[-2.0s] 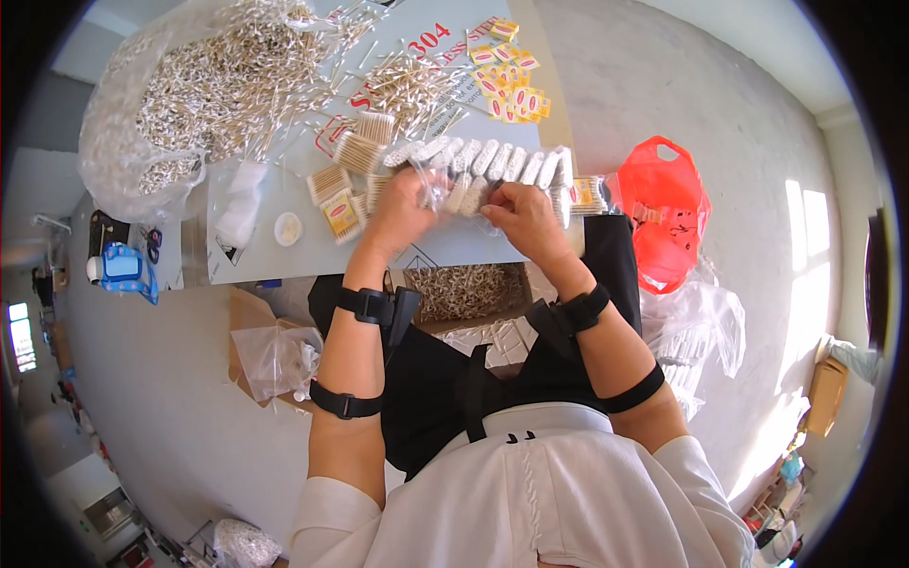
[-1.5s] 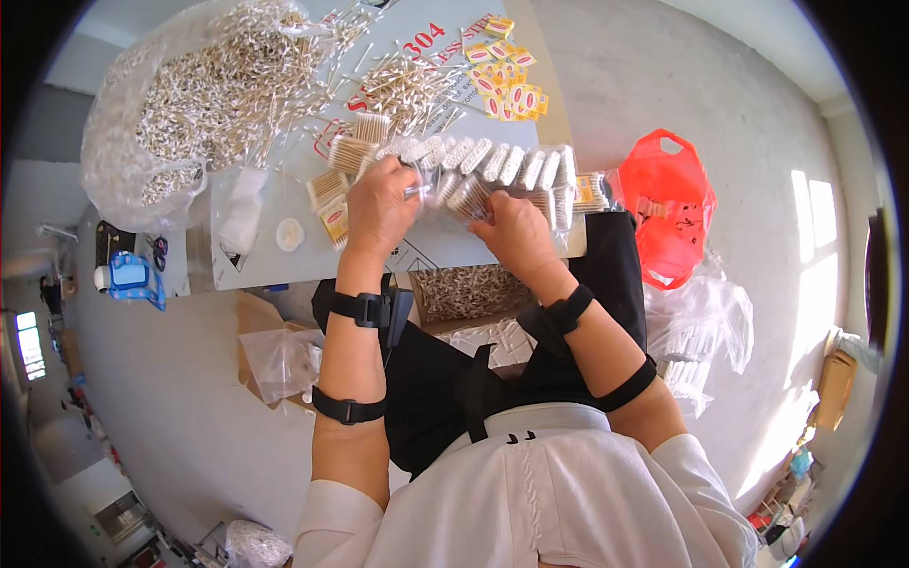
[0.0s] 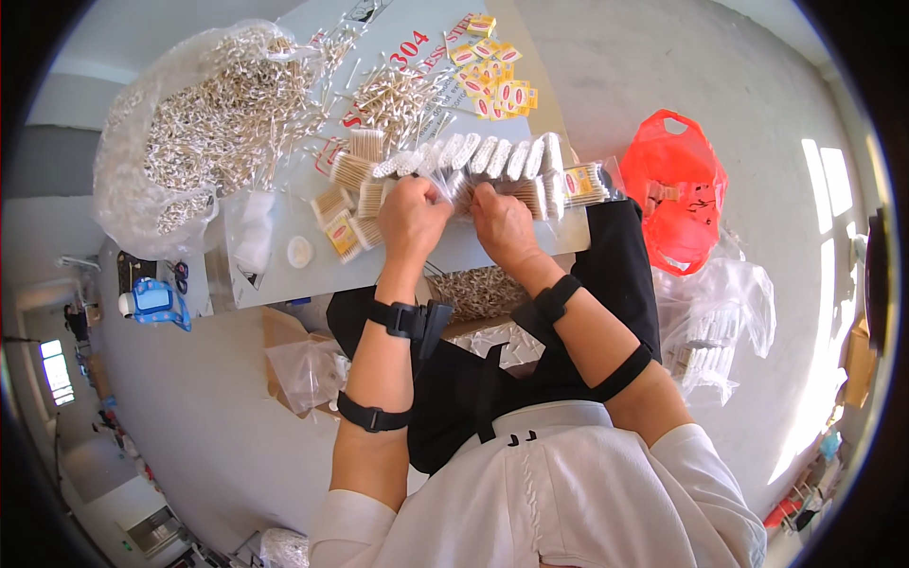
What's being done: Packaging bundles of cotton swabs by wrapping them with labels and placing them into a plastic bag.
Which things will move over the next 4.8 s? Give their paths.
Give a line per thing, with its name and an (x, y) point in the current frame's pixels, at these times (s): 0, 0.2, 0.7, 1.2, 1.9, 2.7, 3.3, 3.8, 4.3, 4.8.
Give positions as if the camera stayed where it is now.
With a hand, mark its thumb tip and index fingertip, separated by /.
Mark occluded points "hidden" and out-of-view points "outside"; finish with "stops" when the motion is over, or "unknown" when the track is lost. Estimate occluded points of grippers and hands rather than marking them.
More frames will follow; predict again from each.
clear packet of cotton swabs with yellow label: (454, 192) (450, 194) (450, 198) (440, 198) (409, 224) (448, 264) (446, 260) (456, 263) stops
left hand: (442, 205)/(435, 203) (434, 206)/(430, 207) (437, 199)/(430, 204) (424, 205)/(417, 212) (403, 251)/(391, 252) (458, 261)/(439, 232) (466, 258)/(445, 227) (471, 260)/(454, 227) (482, 266)/(460, 226) (478, 261)/(460, 234)
right hand: (477, 202)/(482, 202) (476, 205)/(479, 204) (477, 215)/(484, 215) (479, 208)/(481, 215) (458, 189)/(437, 180) (465, 246)/(426, 211) (487, 229)/(445, 207) (485, 231)/(445, 212) (478, 234)/(448, 215) (477, 234)/(453, 230)

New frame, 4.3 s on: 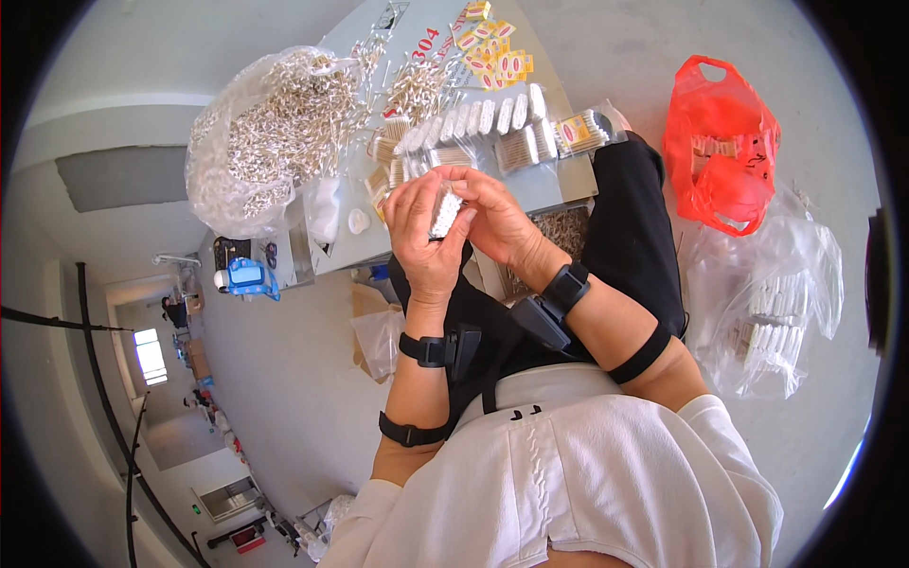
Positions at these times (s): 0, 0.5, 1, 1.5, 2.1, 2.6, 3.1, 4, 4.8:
clear packet of cotton swabs with yellow label: (445, 213) (440, 212) (458, 214) (461, 223) (458, 217) (463, 221) (468, 224) (478, 229) (471, 219)
left hand: (469, 209)/(438, 176) (464, 205)/(444, 184) (479, 223)/(449, 177) (486, 241)/(464, 188) (486, 216)/(472, 187) (480, 211)/(473, 182) (484, 218)/(472, 185) (482, 220)/(477, 186) (478, 214)/(460, 181)
right hand: (456, 181)/(439, 171) (458, 182)/(443, 182) (470, 179)/(447, 176) (462, 189)/(452, 190) (474, 200)/(458, 198) (478, 199)/(460, 187) (477, 197)/(461, 192) (483, 187)/(459, 189) (486, 187)/(451, 185)

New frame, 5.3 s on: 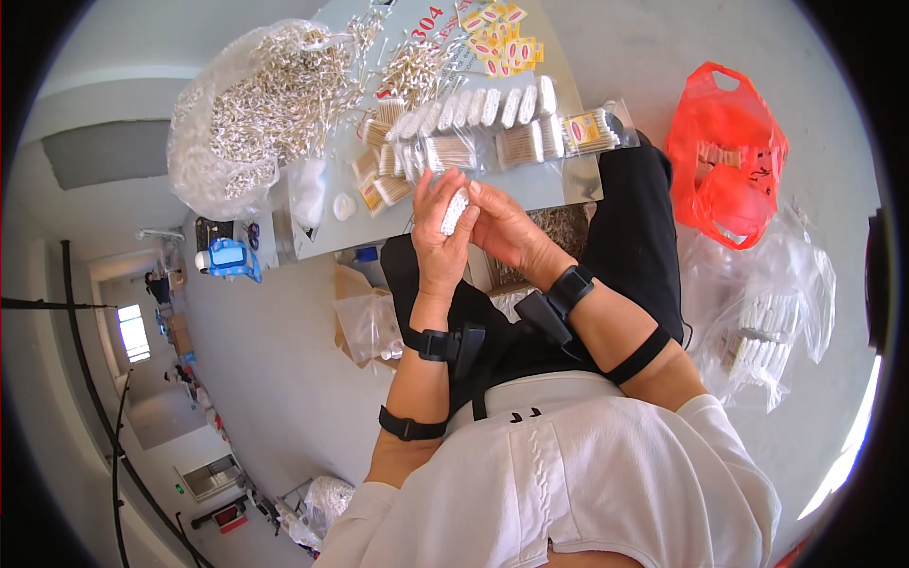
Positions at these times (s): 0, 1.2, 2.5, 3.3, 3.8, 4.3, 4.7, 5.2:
clear packet of cotton swabs with yellow label: (454, 212) (468, 215) (467, 207) (462, 228) (452, 227) stops
left hand: (476, 205)/(462, 178) (491, 227)/(457, 176) (489, 223)/(444, 170) (428, 212)/(430, 217) (422, 217)/(426, 223) (428, 214)/(430, 221) (426, 215)/(430, 221) (435, 214)/(438, 215)
right hand: (474, 183)/(447, 183) (480, 178)/(446, 177) (482, 178)/(450, 180) (484, 185)/(449, 216) (471, 240)/(454, 229) (459, 243)/(447, 227) (464, 240)/(450, 232) (456, 240)/(452, 216)

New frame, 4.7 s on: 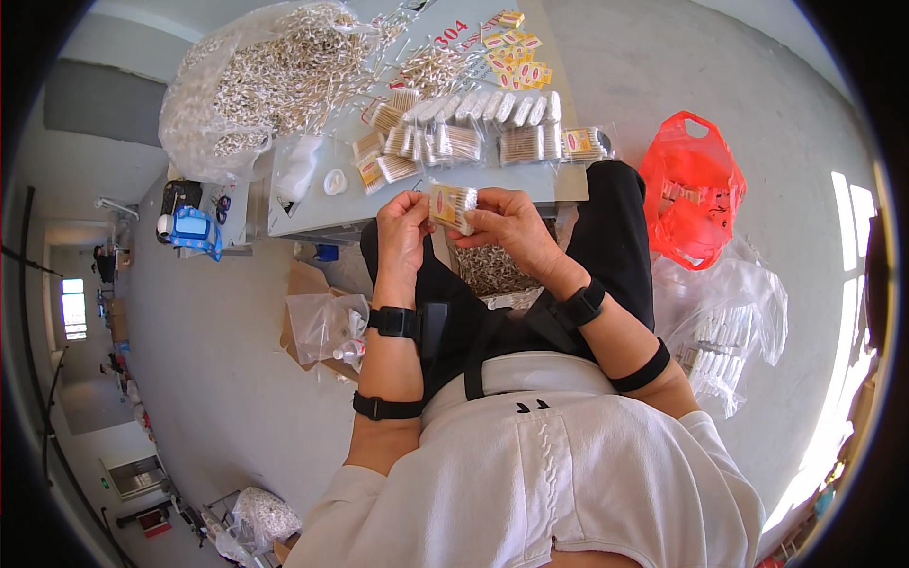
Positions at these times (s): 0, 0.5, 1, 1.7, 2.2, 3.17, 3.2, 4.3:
clear packet of cotton swabs with yellow label: (452, 207) (452, 202) (449, 203) (477, 179) (485, 176) (477, 177) stops
left hand: (427, 194)/(429, 201) (435, 195)/(437, 197) (442, 192)/(441, 194) (477, 186)/(475, 191) (484, 184)/(486, 187) (479, 175)/(476, 187) (477, 174)/(476, 186) (465, 176)/(469, 185)
right hand: (469, 214)/(454, 207) (463, 211)/(459, 191) (451, 226)/(455, 196) (482, 191)/(485, 195) (491, 179)/(492, 188) (489, 176)/(482, 184) (489, 176)/(482, 184) (472, 179)/(475, 187)

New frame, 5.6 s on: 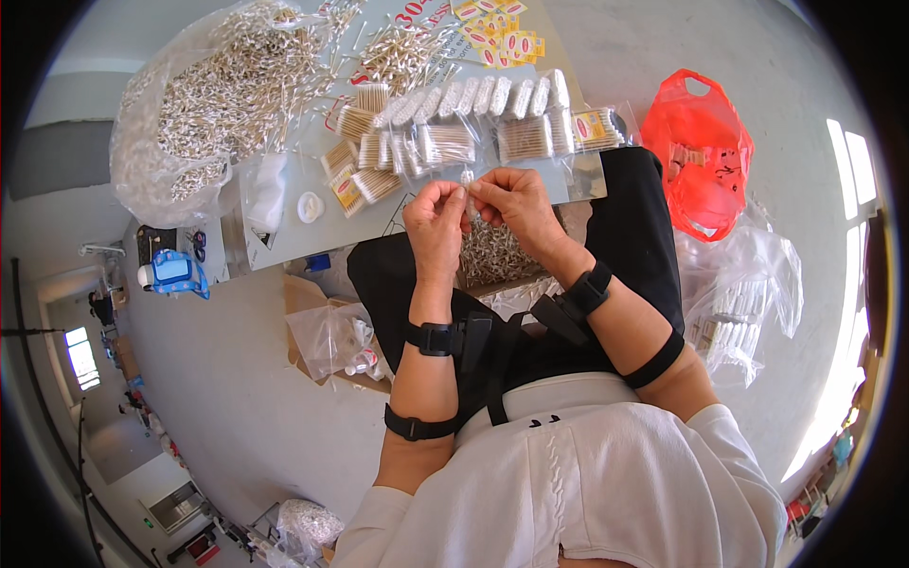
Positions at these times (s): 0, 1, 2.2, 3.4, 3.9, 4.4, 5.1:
clear packet of cotton swabs with yellow label: (467, 186) (476, 195) (461, 187) (453, 196) (453, 197) (442, 194) (443, 195)
left hand: (461, 188)/(466, 191) (314, 201)/(313, 202) (466, 202)/(461, 202) (434, 196)/(436, 193) (440, 198)/(430, 198) (401, 199)/(405, 200) (412, 194)/(414, 191)
right hand: (472, 185)/(475, 198) (481, 187)/(484, 200) (470, 181)/(469, 205) (462, 191)/(469, 202) (491, 191)/(489, 203) (478, 193)/(466, 186) (470, 207)/(454, 169)

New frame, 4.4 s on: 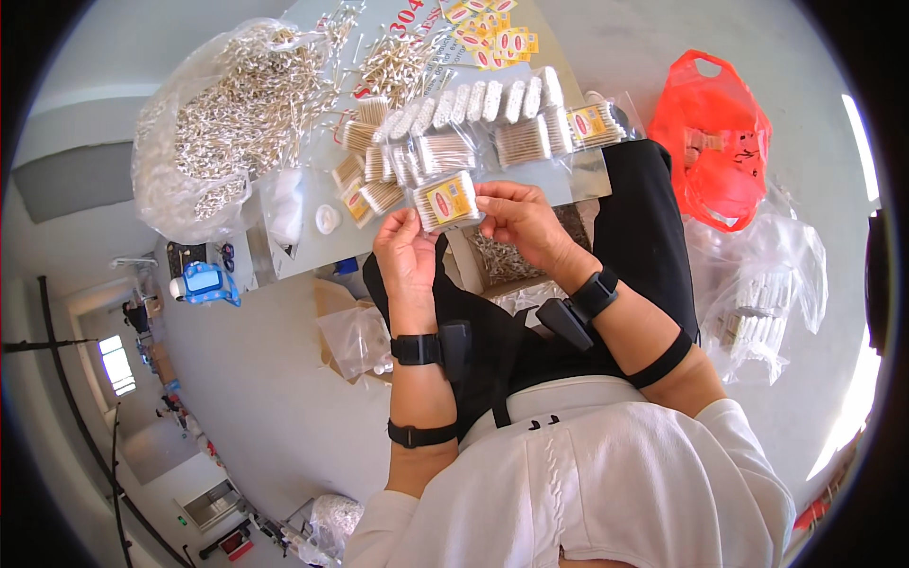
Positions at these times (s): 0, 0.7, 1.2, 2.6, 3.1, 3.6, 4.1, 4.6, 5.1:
clear packet of cotton swabs with yellow label: (446, 202) (444, 204) (449, 203) (464, 195) (465, 196) (462, 195) (464, 195) stops
left hand: (408, 209)/(411, 210) (417, 204)/(419, 201) (417, 203)/(420, 197) (426, 199)/(426, 190) (433, 203)/(421, 194) (430, 203)/(421, 195) (433, 203)/(423, 194) (433, 201)/(425, 189) (436, 201)/(429, 188)
right hand: (479, 200)/(469, 193) (466, 217)/(451, 180) (475, 209)/(453, 177) (496, 193)/(474, 173) (495, 191)/(475, 174) (499, 192)/(480, 175) (499, 187)/(482, 174) (498, 187)/(480, 172) (505, 192)/(476, 165)

